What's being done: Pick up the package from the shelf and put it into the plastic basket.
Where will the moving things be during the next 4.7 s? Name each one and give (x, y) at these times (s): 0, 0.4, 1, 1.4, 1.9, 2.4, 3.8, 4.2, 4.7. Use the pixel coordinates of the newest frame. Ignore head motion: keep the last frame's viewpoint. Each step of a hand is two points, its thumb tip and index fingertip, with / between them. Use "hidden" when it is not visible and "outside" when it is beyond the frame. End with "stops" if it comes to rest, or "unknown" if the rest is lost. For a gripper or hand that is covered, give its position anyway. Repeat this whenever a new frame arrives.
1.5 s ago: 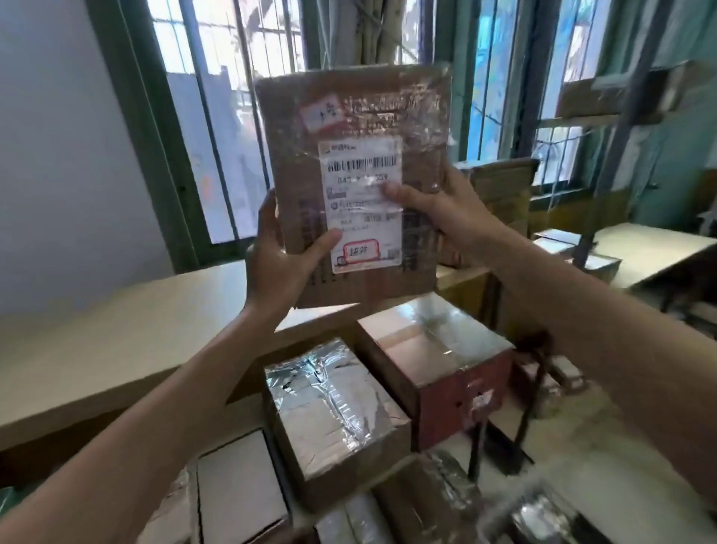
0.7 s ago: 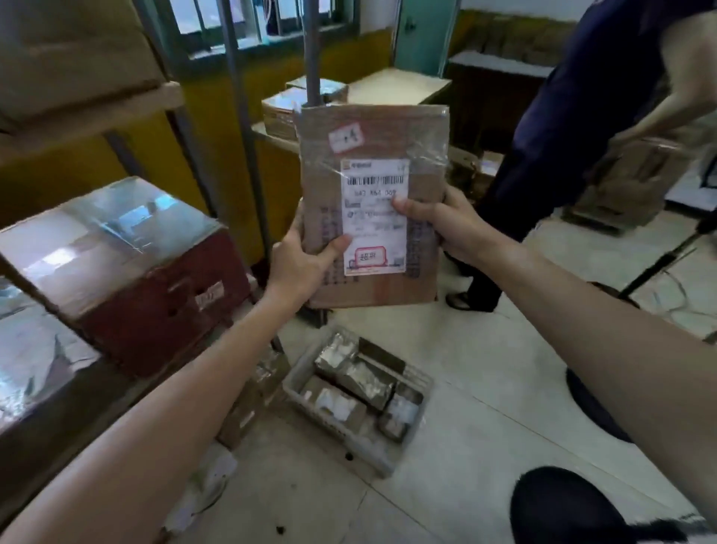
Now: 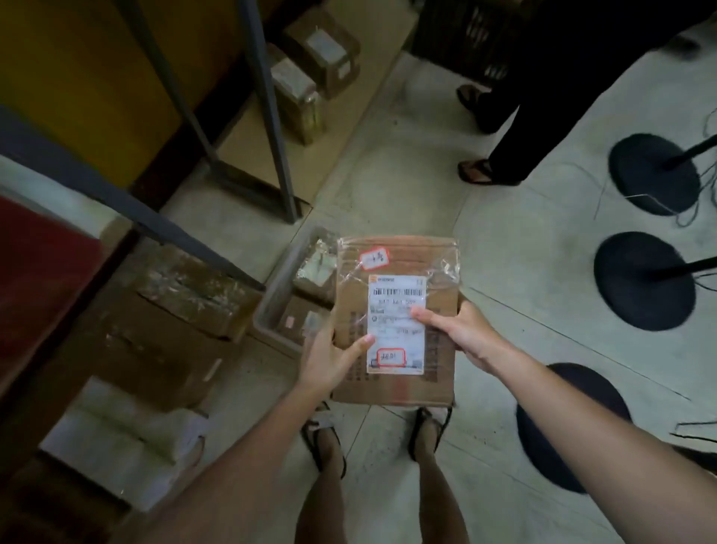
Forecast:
brown box with white shipping label: (395, 322) (397, 315) (380, 292) (378, 293) (376, 294) (376, 294) hidden hidden hidden
left hand: (375, 334)/(357, 310) (389, 331)/(377, 322) (388, 318)/(359, 312) (383, 324)/(359, 314) (360, 321)/(346, 312) (263, 277)/(205, 238) unknown
right hand: (408, 313)/(415, 302) (398, 302)/(404, 290) (380, 280)/(381, 265) (383, 282)/(385, 264) (367, 273)/(368, 244) (272, 162)/(257, 66) unknown

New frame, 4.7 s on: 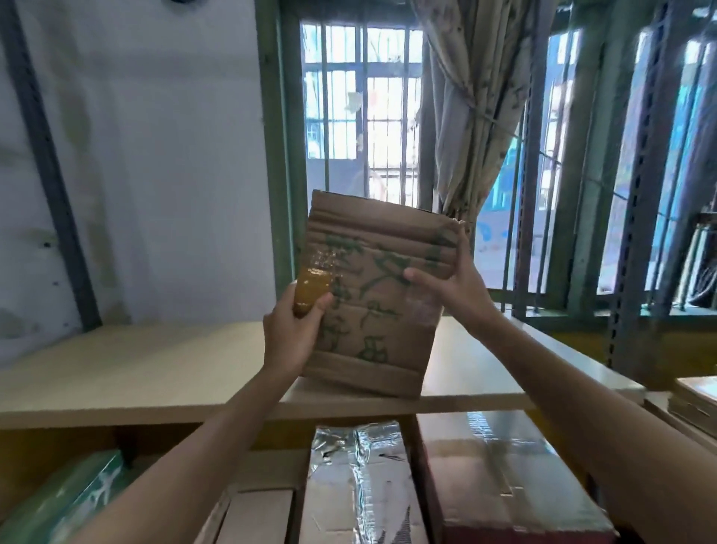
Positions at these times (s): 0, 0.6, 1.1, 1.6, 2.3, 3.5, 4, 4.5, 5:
large cardboard box with yellow tape: (376, 295) (352, 311) (362, 262) (324, 278) (135, 335) (21, 339) stops
teal taped box: (65, 499) (65, 499) (65, 499) (65, 499) (65, 499) (42, 530) outside (34, 507) (42, 512)
left hand: (326, 290)/(317, 284) (309, 324)/(302, 310) (285, 342)/(292, 312) (293, 345)/(269, 302) (84, 331)/(47, 286) outside outside outside outside
right hand: (404, 264)/(435, 222) (421, 311)/(430, 285) (409, 315)/(401, 279) (372, 330)/(368, 281) (143, 316)/(198, 268) outside/(53, 492) outside/(48, 499) outside/(56, 455) (20, 510)/(50, 489)

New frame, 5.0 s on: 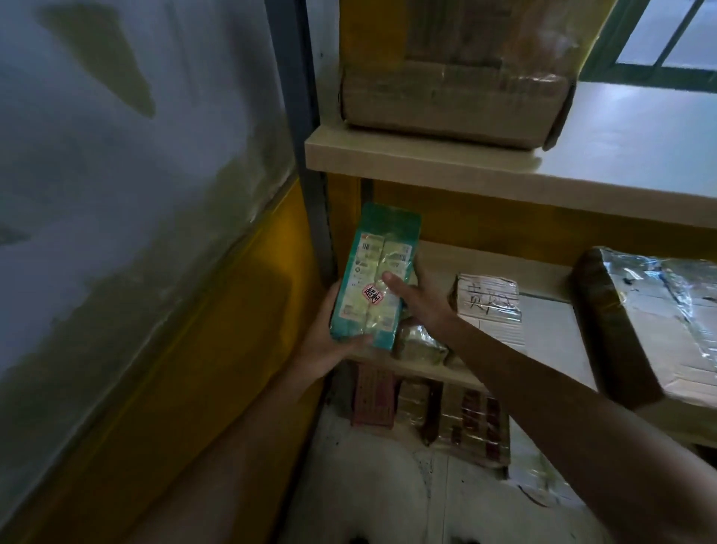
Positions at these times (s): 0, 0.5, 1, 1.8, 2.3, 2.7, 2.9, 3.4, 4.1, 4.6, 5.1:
teal taped box: (376, 277) (462, 296) outside outside outside outside outside outside outside outside outside
left hand: (369, 341)/(358, 286) (452, 341)/(431, 288) outside outside outside outside outside outside outside outside outside
right hand: (385, 277)/(392, 261) (473, 289)/(466, 278) outside outside outside outside outside outside outside outside outside

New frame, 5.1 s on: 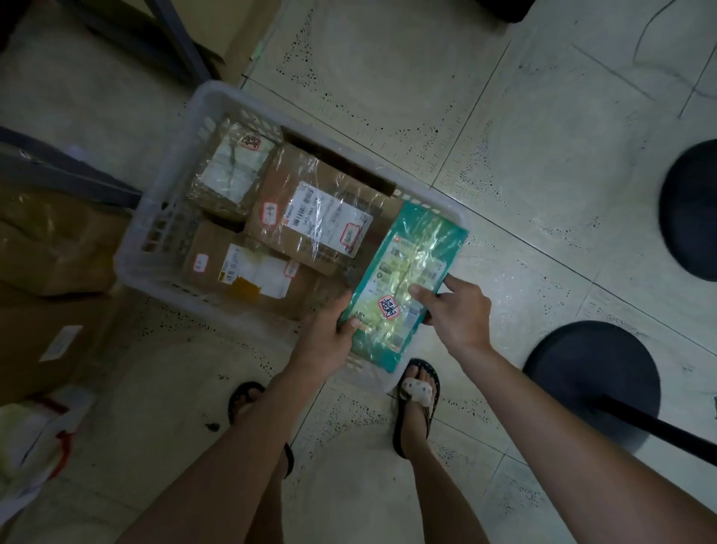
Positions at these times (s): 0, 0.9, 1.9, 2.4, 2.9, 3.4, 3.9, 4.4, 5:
teal taped box: (403, 284) (402, 260) (395, 273) stops
left hand: (356, 316)/(359, 285) (373, 305)/(379, 316) (336, 391)/(277, 329) unknown
right hand: (410, 285)/(415, 280) (419, 230)/(438, 180) (326, 241)/(331, 92) unknown

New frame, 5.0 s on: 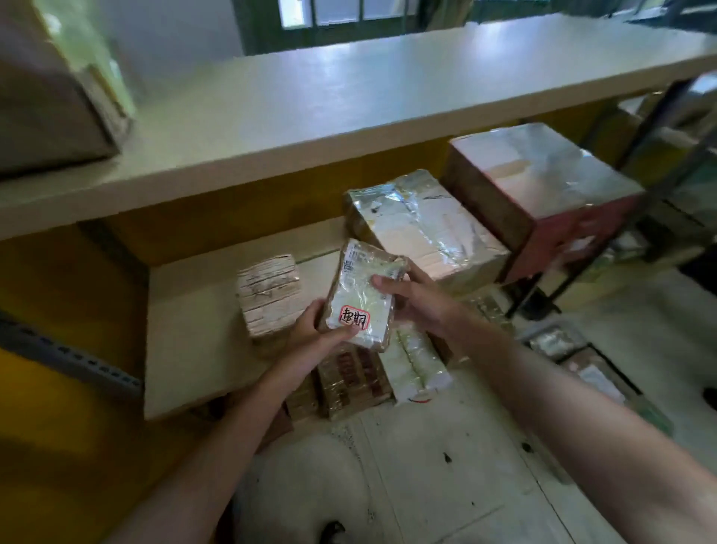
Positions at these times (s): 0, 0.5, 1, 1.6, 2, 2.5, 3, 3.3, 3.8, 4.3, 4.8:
small parcel with white label and red sticker: (364, 294) (705, 377) (674, 433) (610, 443) (601, 446) (598, 447) (583, 451) (579, 450) (565, 440) (577, 441) (577, 441)
left hand: (360, 329)/(347, 304) (678, 392)/(645, 369) (657, 406)/(648, 396) (592, 428)/(594, 421) (580, 430)/(586, 424) (576, 430)/(582, 422) (568, 435)/(567, 431) (565, 444)/(577, 432) (561, 444)/(554, 437) (593, 417)/(578, 406) (606, 374)/(576, 357)
right hand: (369, 285)/(374, 269) outside (686, 449)/(716, 434) (619, 450)/(632, 452) (615, 453)/(620, 453) (620, 460)/(618, 450) (586, 468)/(581, 448) (581, 468)/(575, 445) (563, 456)/(562, 442) (610, 439)/(610, 425) (641, 351)/(641, 323)

